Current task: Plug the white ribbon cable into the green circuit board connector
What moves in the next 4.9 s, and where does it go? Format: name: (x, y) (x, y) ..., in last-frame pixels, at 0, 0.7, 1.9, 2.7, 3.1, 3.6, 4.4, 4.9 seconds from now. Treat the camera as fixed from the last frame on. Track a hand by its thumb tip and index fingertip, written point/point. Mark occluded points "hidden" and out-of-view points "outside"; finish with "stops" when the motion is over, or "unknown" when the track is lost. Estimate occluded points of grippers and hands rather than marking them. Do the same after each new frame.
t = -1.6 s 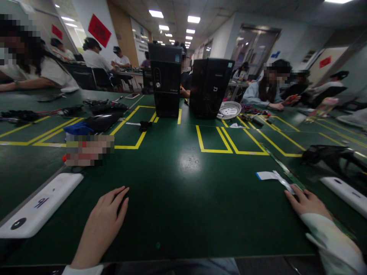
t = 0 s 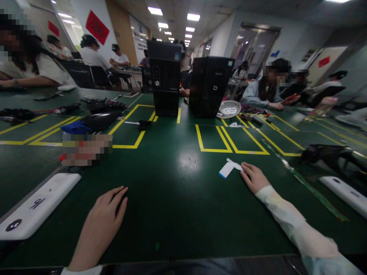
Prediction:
white ribbon cable: (231, 167) (153, 205) (150, 213) stops
long green circuit board: (295, 173) (295, 173) (293, 172) (264, 177) (227, 172) (176, 170) (173, 170) (173, 169)
left hand: (128, 201)/(127, 188) (126, 200)/(126, 188) (128, 200)/(126, 189) (127, 200)/(126, 189) (128, 200)/(127, 188) (127, 200)/(126, 188) (127, 199)/(127, 188) (159, 209)/(166, 194)
right hand: (241, 172)/(240, 166) (170, 206)/(166, 188) (284, 167)/(288, 168) (270, 193)/(264, 181) (231, 191)/(226, 177) (179, 187)/(178, 173) (191, 188)/(185, 174) (201, 185)/(195, 174)

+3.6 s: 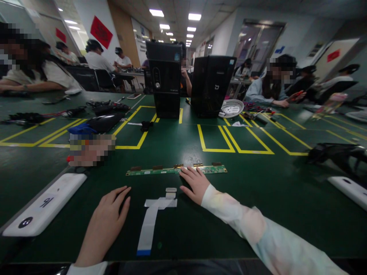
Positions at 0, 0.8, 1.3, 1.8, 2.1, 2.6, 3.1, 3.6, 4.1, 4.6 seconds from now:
white ribbon cable: (152, 212) (152, 212) (154, 212) (176, 206) (181, 201) stops
left hand: (130, 199)/(130, 188) (130, 199)/(130, 188) (161, 209)/(168, 194) (189, 212)/(195, 193) (196, 208)/(198, 189) (198, 207)/(198, 186) (197, 204)/(198, 185) (193, 201)/(197, 185) (193, 199)/(197, 184) (186, 183)/(192, 176)
right hand: (181, 188)/(180, 174) (193, 188)/(186, 174) (203, 185)/(197, 174) (205, 186)/(199, 175) (204, 190)/(198, 177) stops

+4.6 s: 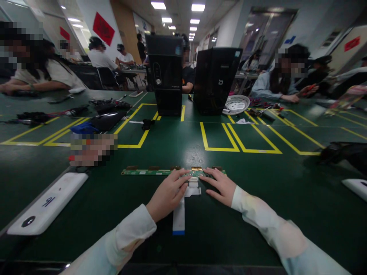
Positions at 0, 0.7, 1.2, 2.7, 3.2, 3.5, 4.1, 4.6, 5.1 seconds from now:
white ribbon cable: (180, 204) (180, 204) (179, 202) (281, 176) (281, 163) (281, 163) (283, 170) (237, 169) (168, 199)
long green circuit board: (174, 172) (173, 174) (171, 174) (306, 182) (301, 165) (298, 164) (307, 173) stops
left hand: (187, 185)/(193, 177) (143, 210)/(148, 191) (146, 202)/(148, 187) (146, 202)/(148, 187) (145, 202)/(148, 187) (145, 202)/(148, 187) (145, 202)/(147, 187) (146, 202)/(148, 186) (143, 199)/(145, 186)
right hand: (207, 190)/(200, 177) (208, 189)/(201, 176) (199, 198)/(191, 185) (295, 194)/(298, 189) (295, 174)/(300, 174) (296, 174)/(300, 174) (297, 176)/(301, 178) (251, 174)/(248, 166) (189, 193)/(180, 184)

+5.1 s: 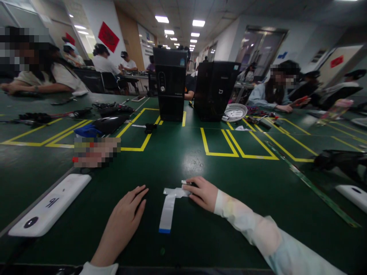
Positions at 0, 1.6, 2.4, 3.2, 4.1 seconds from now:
white ribbon cable: (170, 202) (157, 215) (157, 215) (157, 215) (179, 210)
long green circuit board: (303, 178) (293, 177) (212, 174) (178, 175) hidden
left hand: (145, 202)/(147, 189) (146, 202)/(148, 189) (147, 203)/(147, 189) (147, 202)/(147, 189) (198, 216)/(198, 197)
right hand: (191, 196)/(183, 188) (281, 179)/(284, 178) (220, 198)/(214, 183) (199, 194)/(193, 180) unknown

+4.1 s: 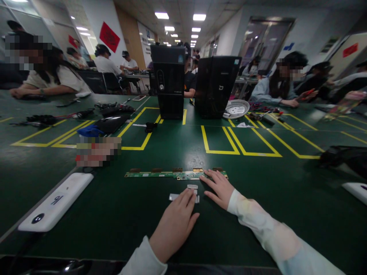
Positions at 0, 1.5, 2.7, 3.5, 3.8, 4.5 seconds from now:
left hand: (197, 214)/(197, 195) (204, 208)/(201, 190) (203, 206)/(200, 188) (200, 204)/(201, 187) (202, 202)/(202, 187) (134, 207)/(138, 191)

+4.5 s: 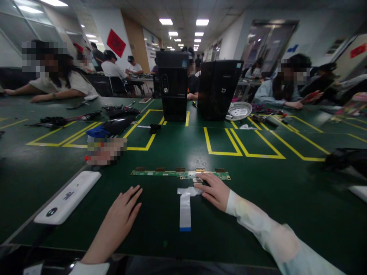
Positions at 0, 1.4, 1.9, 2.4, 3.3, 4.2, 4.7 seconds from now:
white ribbon cable: (185, 202) hidden hidden (291, 179) (201, 191) (152, 209) (152, 210)
long green circuit board: (181, 174) hidden hidden (310, 177) stops
left hand: (140, 204)/(143, 190) (144, 198)/(144, 184) (144, 197)/(143, 184) (143, 198)/(143, 184) (144, 198)/(143, 184) (140, 195)/(142, 184) (141, 195)/(142, 184)

